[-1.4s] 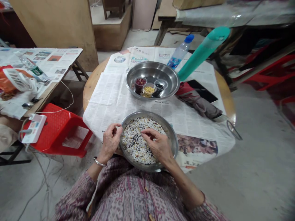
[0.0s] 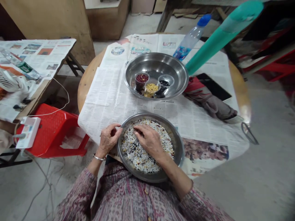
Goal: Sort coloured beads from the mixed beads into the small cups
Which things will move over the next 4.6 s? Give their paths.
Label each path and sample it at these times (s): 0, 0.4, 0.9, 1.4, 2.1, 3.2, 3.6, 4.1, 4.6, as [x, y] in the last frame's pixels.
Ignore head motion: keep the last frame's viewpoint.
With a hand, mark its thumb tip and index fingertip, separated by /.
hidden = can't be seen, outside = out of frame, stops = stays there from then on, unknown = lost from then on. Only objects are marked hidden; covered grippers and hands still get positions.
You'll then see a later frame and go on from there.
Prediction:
right hand: [136, 131]/[132, 129] [138, 136]/[137, 140] [129, 129]/[129, 131] [136, 128]/[137, 131] [132, 130]/[132, 132] [131, 130]/[131, 131] [130, 129]/[129, 129] [139, 128]/[137, 131] [141, 130]/[139, 132]

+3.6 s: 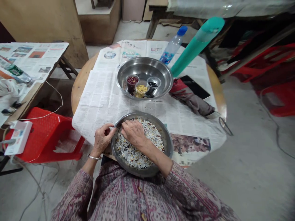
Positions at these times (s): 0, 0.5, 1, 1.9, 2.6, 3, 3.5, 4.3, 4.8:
small bunch of red beads: hidden hidden hidden hidden hidden hidden hidden [102, 135] [115, 142]
left hand: [115, 129]/[114, 128] [115, 129]/[115, 128] [115, 129]/[115, 128] [116, 129]/[115, 128] [116, 129]/[115, 128] [116, 129]/[115, 128] [116, 129]/[115, 128] [108, 130]/[109, 132] [131, 137]/[133, 141]
right hand: [123, 129]/[123, 128] [132, 128]/[131, 130] [134, 129]/[132, 131] [133, 130]/[131, 130] [131, 129]/[130, 131] [131, 127]/[130, 129] [137, 128]/[139, 129] [141, 133]/[143, 133] [146, 135]/[145, 137]

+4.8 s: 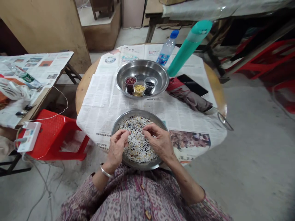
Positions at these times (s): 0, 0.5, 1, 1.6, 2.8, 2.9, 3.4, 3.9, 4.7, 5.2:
small bunch of red beads: [115, 137] [129, 144] hidden hidden [138, 132] [137, 132] [125, 101] hidden hidden hidden
left hand: [129, 131]/[131, 135] [134, 136]/[135, 135] [143, 124]/[145, 122] [144, 124]/[146, 121] [144, 126]/[142, 126] [141, 128]/[142, 124] [126, 92]/[128, 91] [132, 72]/[134, 78] [149, 125]/[152, 126] [148, 123]/[152, 124]
right hand: [143, 130]/[143, 132] [151, 134]/[148, 135] [162, 130]/[159, 128] [164, 129]/[161, 128] stops

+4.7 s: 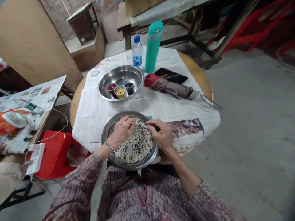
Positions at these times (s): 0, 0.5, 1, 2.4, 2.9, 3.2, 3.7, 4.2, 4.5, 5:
few red beads: hidden hidden hidden hidden [129, 128] [128, 128] [125, 128] [123, 130] stops
left hand: [134, 125]/[137, 125] [135, 123]/[138, 123] [135, 123]/[138, 125] [128, 124]/[129, 125] [135, 122]/[133, 123] [133, 121]/[132, 122] [130, 122]/[130, 122] [125, 121]/[125, 122] stops

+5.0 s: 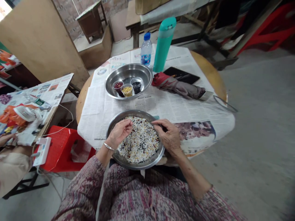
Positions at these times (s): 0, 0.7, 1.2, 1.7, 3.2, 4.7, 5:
left hand: [132, 120]/[130, 122] [139, 122]/[140, 123] [144, 121]/[146, 121] [144, 122]/[145, 122] [141, 122]/[145, 121] [142, 123]/[144, 123] [139, 123]/[141, 123]

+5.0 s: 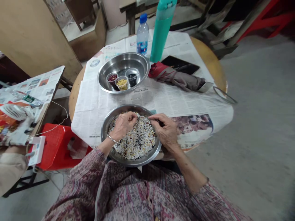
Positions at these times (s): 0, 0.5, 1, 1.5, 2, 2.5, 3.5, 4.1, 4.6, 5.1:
few red beads: hidden [123, 123] [119, 131] [113, 134] hidden hidden hidden hidden hidden hidden
left hand: [135, 119]/[137, 119] [130, 116]/[125, 119] [120, 126]/[121, 124] [114, 129]/[116, 124] [90, 142]/[87, 134] [85, 145]/[80, 136] [97, 122]/[94, 114] [98, 125]/[95, 116] [98, 123]/[95, 116] [100, 119]/[106, 110]

